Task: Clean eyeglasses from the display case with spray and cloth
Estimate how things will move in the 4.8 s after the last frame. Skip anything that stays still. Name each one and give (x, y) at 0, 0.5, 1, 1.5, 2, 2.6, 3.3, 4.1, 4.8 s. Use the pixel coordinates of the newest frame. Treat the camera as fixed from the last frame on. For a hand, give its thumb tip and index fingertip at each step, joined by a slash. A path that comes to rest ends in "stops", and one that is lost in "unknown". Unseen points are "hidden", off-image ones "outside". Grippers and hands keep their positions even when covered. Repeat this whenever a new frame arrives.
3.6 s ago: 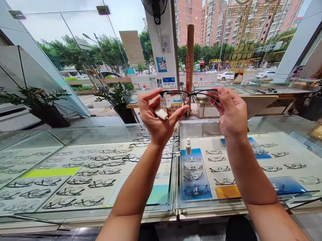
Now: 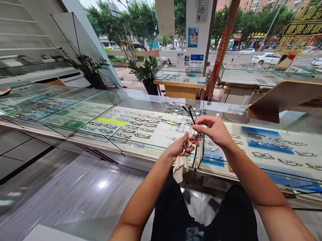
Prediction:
black thin-framed eyeglasses: (192, 125) (172, 118) (170, 119) (172, 118) stops
black browline eyeglasses: hidden hidden hidden (175, 107) (173, 106) (212, 98) (214, 109) (216, 111) (231, 104)
beige cleaning cloth: (181, 165) (168, 151) (168, 151) (167, 152) (168, 153) (189, 130) (198, 128) (199, 126) (198, 129)
left hand: (189, 131)/(198, 141) (166, 127)/(167, 134) (165, 127)/(167, 134) (166, 127)/(167, 135) (166, 128)/(167, 136) (200, 108)/(196, 113) (214, 112)/(208, 115) (214, 111)/(207, 115) (207, 105)/(207, 107)
right hand: (192, 128)/(194, 127) (173, 116)/(174, 118) (175, 117)/(174, 119) (176, 110)/(177, 112) (176, 109)/(175, 111) (213, 99)/(214, 98) (217, 113)/(212, 111) (217, 111)/(217, 114) (232, 107)/(230, 109)

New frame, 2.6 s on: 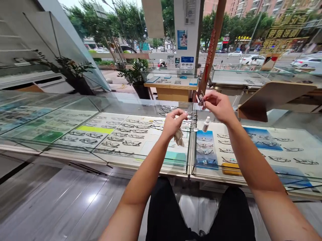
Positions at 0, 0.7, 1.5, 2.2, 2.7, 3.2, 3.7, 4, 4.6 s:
black browline eyeglasses: (201, 101) (204, 113) (206, 114) (220, 107) (221, 106) (242, 101) (243, 100) (243, 100) (219, 108)
beige cleaning cloth: (179, 137) (189, 133) (190, 131) (188, 134) (198, 129) (198, 136) (211, 149) stops
small white spray bottle: (206, 125) (206, 125) (206, 125) (206, 125) (206, 125) (206, 125) (206, 125) (205, 125) (194, 115)
left hand: (188, 113)/(185, 118) (204, 115)/(199, 119) (203, 115)/(197, 119) (196, 109)/(197, 110) (212, 124)/(212, 121) (206, 122)/(207, 118) (210, 125)/(209, 122) (208, 127)/(208, 123) (193, 103)/(196, 115)
right hand: (202, 103)/(203, 102) (207, 116)/(202, 115) (207, 115)/(208, 117) (222, 110)/(220, 112) (222, 109)/(220, 112) (245, 101)/(241, 103) (244, 100)/(239, 103) (243, 101)/(238, 103) (217, 109)/(216, 111)

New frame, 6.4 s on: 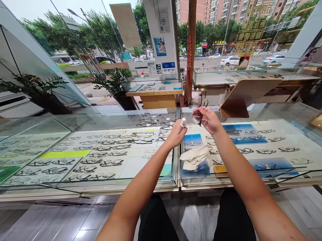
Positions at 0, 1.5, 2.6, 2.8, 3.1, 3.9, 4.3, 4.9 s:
black browline eyeglasses: (198, 109) (202, 107) (194, 114) (195, 113) (192, 114) (191, 104) (199, 63) (195, 69)
beige cleaning cloth: (195, 157) (197, 157) (180, 138) (184, 135) (186, 133) (191, 130) (197, 102) (192, 102)
left hand: (185, 128)/(186, 125) (205, 154)/(204, 148) (184, 127)/(180, 125) (182, 121)/(181, 125) (182, 121)/(183, 125) (197, 124)/(194, 123) (196, 80)/(199, 86) (203, 95)/(198, 98)
right hand: (199, 108)/(197, 111) (204, 105)/(202, 108) (196, 113)/(196, 116) (198, 113)/(196, 117) (194, 116)/(193, 118) (191, 108)/(191, 110) (196, 74)/(196, 82) (193, 77)/(196, 85)

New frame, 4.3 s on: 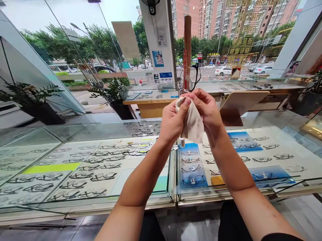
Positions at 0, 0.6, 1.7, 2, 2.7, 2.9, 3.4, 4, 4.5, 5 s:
black browline eyeglasses: (192, 84) (189, 88) (186, 105) (185, 110) (188, 113) (188, 109) (190, 112) (190, 112) (198, 104) (196, 102)
beige cleaning cloth: (191, 120) (188, 120) (175, 114) (174, 118) (178, 117) (178, 116) (178, 119) (181, 118) (180, 111) (167, 115)
left hand: (190, 98)/(193, 102) (197, 111)/(193, 112) (170, 95)/(172, 107) (173, 99)/(172, 109) (180, 97)/(178, 105) (179, 104)/(177, 109) (180, 98)/(178, 106) (186, 100)/(182, 106) (174, 96)/(176, 95) (186, 106)/(175, 106)
right hand: (190, 94)/(190, 99) (188, 95)/(190, 100) (188, 107)/(193, 110) (186, 112)/(191, 115) (184, 111)/(192, 117) (187, 109)/(193, 115) (185, 111)/(191, 118) (187, 114)/(195, 119) (200, 103)/(204, 108) (198, 98)/(202, 104)

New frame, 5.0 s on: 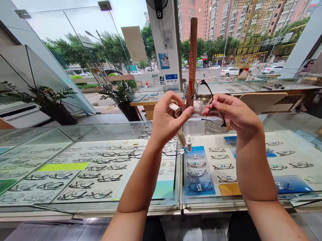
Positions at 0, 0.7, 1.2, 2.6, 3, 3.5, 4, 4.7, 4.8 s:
black browline eyeglasses: (208, 105) (206, 109) (189, 88) (187, 91) (187, 91) (191, 89) (192, 89) (190, 90) (190, 88)
beige cleaning cloth: (176, 119) (177, 115) (162, 111) (158, 109) (160, 109) (162, 113) (164, 114) (163, 108) (163, 108)
left hand: (197, 109)/(185, 109) (202, 119)/(189, 93) (185, 100)/(163, 84) (182, 101)/(164, 84) (182, 101)/(167, 85) (182, 100)/(169, 84) (183, 100)/(171, 85) (184, 100)/(167, 83) (184, 100)/(167, 82)
right hand: (211, 101)/(214, 107) (209, 101)/(208, 109) (207, 101)/(217, 77) (206, 102)/(208, 86) (206, 103)/(208, 88) (208, 100)/(213, 81) (208, 99)/(215, 83) (209, 101)/(211, 84) (209, 100)/(214, 81)

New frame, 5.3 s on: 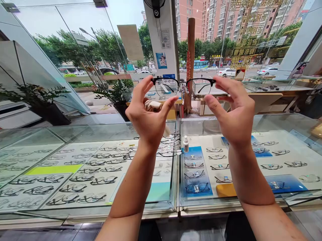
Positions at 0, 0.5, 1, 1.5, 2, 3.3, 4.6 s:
black browline eyeglasses: (183, 86) (188, 89) (190, 90) (189, 91) (188, 89) (140, 136) (144, 141)
beige cleaning cloth: (154, 107) (158, 108) (159, 109) (171, 126) (174, 129) (123, 204) (122, 208)
left hand: (178, 98)/(153, 76) (180, 100)/(158, 80) (184, 102)/(161, 80) (182, 101)/(159, 85) (178, 97)/(159, 84) (123, 161)/(131, 162) (118, 166)/(128, 169)
right hand: (209, 98)/(209, 76) (224, 86)/(216, 82) (228, 85)/(221, 85) (221, 86)/(214, 87) (223, 84)/(213, 83) (149, 143)/(151, 142) (144, 141)/(147, 140)

